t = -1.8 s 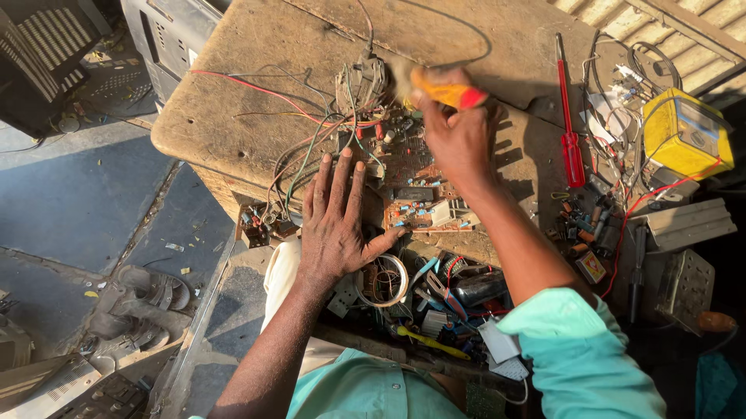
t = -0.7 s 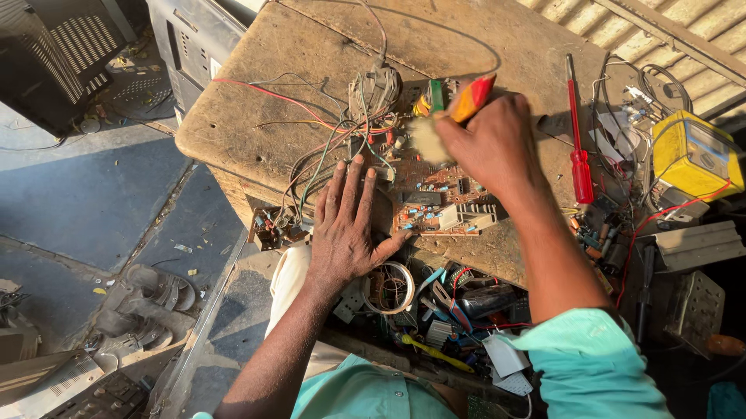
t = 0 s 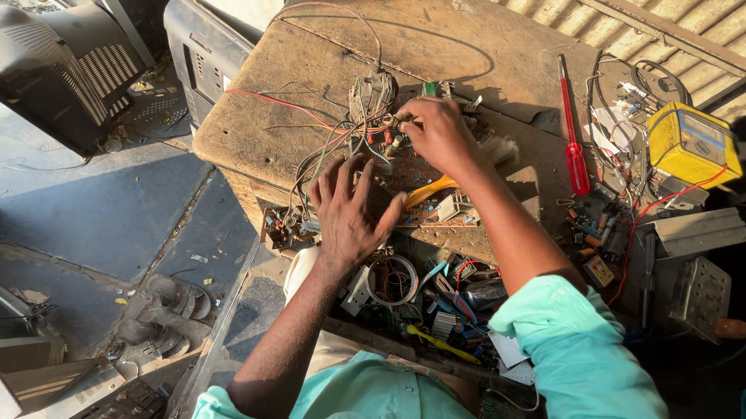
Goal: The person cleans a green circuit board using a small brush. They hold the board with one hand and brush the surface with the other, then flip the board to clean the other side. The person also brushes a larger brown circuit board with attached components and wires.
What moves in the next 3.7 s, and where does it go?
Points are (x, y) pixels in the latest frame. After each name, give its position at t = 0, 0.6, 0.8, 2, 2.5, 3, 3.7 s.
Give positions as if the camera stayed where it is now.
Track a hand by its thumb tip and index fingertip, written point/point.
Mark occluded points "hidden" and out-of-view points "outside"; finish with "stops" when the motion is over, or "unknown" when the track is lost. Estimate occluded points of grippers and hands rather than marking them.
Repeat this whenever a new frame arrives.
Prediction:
colored wire harness with connector: (356, 129) (388, 125) (389, 127) (383, 123) (386, 121) (369, 122) (370, 117)
left hand: (401, 203)/(369, 159) (387, 126)/(401, 105) (389, 123)/(391, 111) (390, 95)/(390, 102) (393, 160)/(391, 132) (412, 173)/(393, 131) (411, 171)/(394, 126)
right hand: (403, 126)/(401, 113) (410, 126)/(398, 115) (404, 129)/(403, 122) (398, 130)/(405, 128) (397, 126)/(396, 118) (396, 121)/(386, 108) (396, 112)/(388, 104)

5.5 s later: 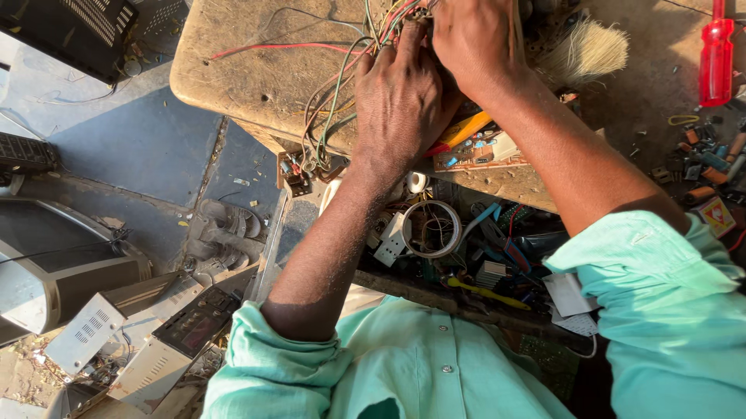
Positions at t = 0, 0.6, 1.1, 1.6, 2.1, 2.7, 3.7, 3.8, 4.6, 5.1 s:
large brown circuit board with components: (457, 87) (454, 91) (473, 92) stops
colored wire harness with connector: hidden hidden (453, 41) (445, 229) (419, 217) (331, 174) (223, 220) (216, 223) hidden hidden
left hand: (465, 79)/(424, 43) (429, 83)/(412, 44) (431, 87)/(396, 50) (365, 168)/(328, 179) (383, 194)/(391, 179) (310, 122)/(323, 125) (180, 186)/(197, 182) (180, 190)/(198, 190) outside (290, 119)/(233, 85)

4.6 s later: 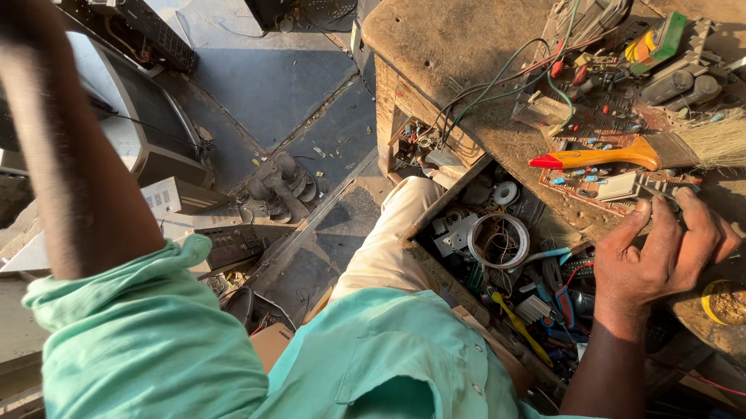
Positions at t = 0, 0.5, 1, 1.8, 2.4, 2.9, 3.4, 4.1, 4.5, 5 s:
paintbrush with orange and red handle: (643, 152) (643, 152) (643, 152) (643, 152) (643, 152) (643, 152) (643, 152) outside outside (670, 114)
large brown circuit board with components: (624, 116) (624, 116) (624, 116) (617, 182) (612, 174) (609, 170) (622, 133) (630, 148) (627, 149) (616, 151)
left hand: (141, 74)/(126, 53) (452, 73)/(436, 17) (542, 66)/(546, 26) (525, 127)/(541, 127) unknown
right hand: (653, 209)/(656, 203) (651, 219)/(666, 212) (641, 218)/(677, 215) (735, 245)/outside (535, 304)/(545, 291) (611, 290)/(628, 281) (651, 259)/(647, 221) outside outside (668, 115)/(701, 99)

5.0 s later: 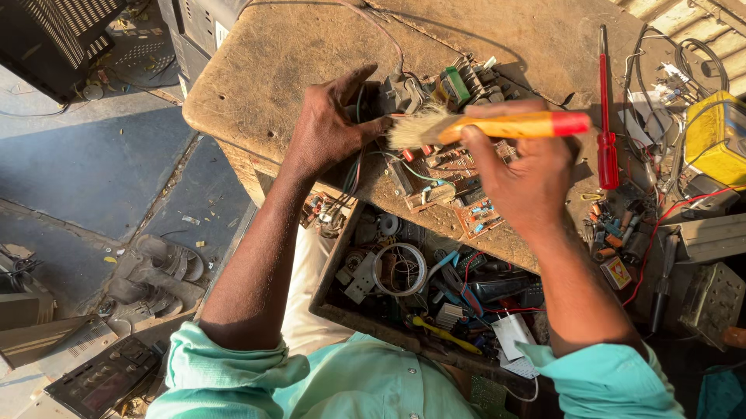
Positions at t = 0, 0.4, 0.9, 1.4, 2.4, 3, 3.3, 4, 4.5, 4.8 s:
paintbrush with orange and red handle: (476, 126) (442, 119) (458, 119) (461, 118) (473, 108) (584, 198) (558, 208) (568, 211) (591, 210) (586, 209)
large brown circuit board with components: (457, 156) (445, 152) (448, 153) (448, 153) (449, 147) (461, 143) (448, 131) (470, 118) (476, 147) (466, 150)
left hand: (386, 127)/(373, 67) (384, 126)/(373, 71) (386, 126)/(375, 74) (385, 124)/(373, 73) (383, 120)/(372, 69) (385, 123)/(374, 74) (379, 130)/(367, 87) (393, 137)/(381, 90) (395, 140)/(382, 85) (388, 143)/(375, 89)
right hand: (474, 127)/(488, 111) (436, 119)/(450, 112) (454, 117)/(464, 111) (456, 119)/(469, 112) (453, 126)/(466, 113) (570, 210)/(590, 206) (548, 234)/(559, 231) (549, 240)/(561, 236) (566, 222)/(582, 219) (562, 224)/(578, 224)

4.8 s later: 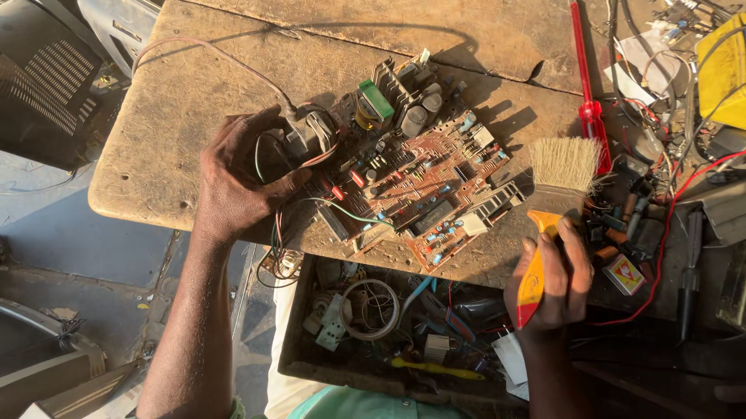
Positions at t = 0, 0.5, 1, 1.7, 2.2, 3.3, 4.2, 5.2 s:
paintbrush with orange and red handle: (547, 223) (538, 221) (541, 237) (463, 142) (415, 180) (444, 136) (490, 175) (492, 269)
large brown circuit board with components: (399, 165) (396, 159) (399, 169) (390, 179) (383, 179) (390, 177) (390, 171) (388, 182)
left hand: (306, 174)/(276, 115) (305, 168)/(281, 107) (299, 177)/(273, 111) (291, 179)/(274, 124) (290, 179)/(272, 126) (292, 174)/(274, 121) (290, 168)/(274, 121) (292, 166)/(251, 110)
right hand: (529, 236)/(545, 236) (524, 235)/(540, 234) (528, 248)/(547, 246) (463, 154)/(473, 139) (422, 172)/(429, 160) (414, 144)/(439, 121) (474, 176)/(488, 164) (481, 254)/(505, 248)

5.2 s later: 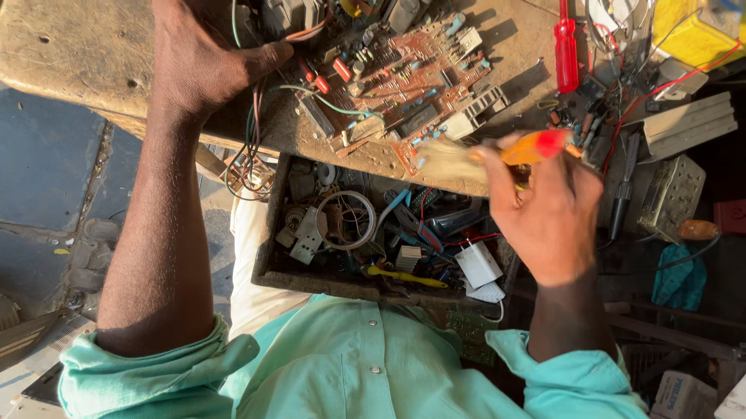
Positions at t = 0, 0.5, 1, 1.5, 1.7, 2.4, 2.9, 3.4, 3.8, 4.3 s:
paintbrush with orange and red handle: (495, 156) (506, 143) (524, 137) (499, 151) (395, 212) (408, 220) (419, 213) (526, 62) (546, 51) (537, 25)
left hand: (277, 51)/outside (274, 56)/(242, 1) (280, 54)/outside (283, 59)/outside (281, 61)/outside (282, 58)/outside (273, 56)/outside stops
right hand: (484, 143)/(512, 131) (489, 138)/(511, 129) (489, 129)/(512, 123) (485, 156)/(502, 142) (386, 222)/(397, 209) (386, 212)/(412, 207) (421, 220)/(419, 192) (522, 55)/(561, 29) (522, 55)/(545, 42) (516, 27)/(553, 3)

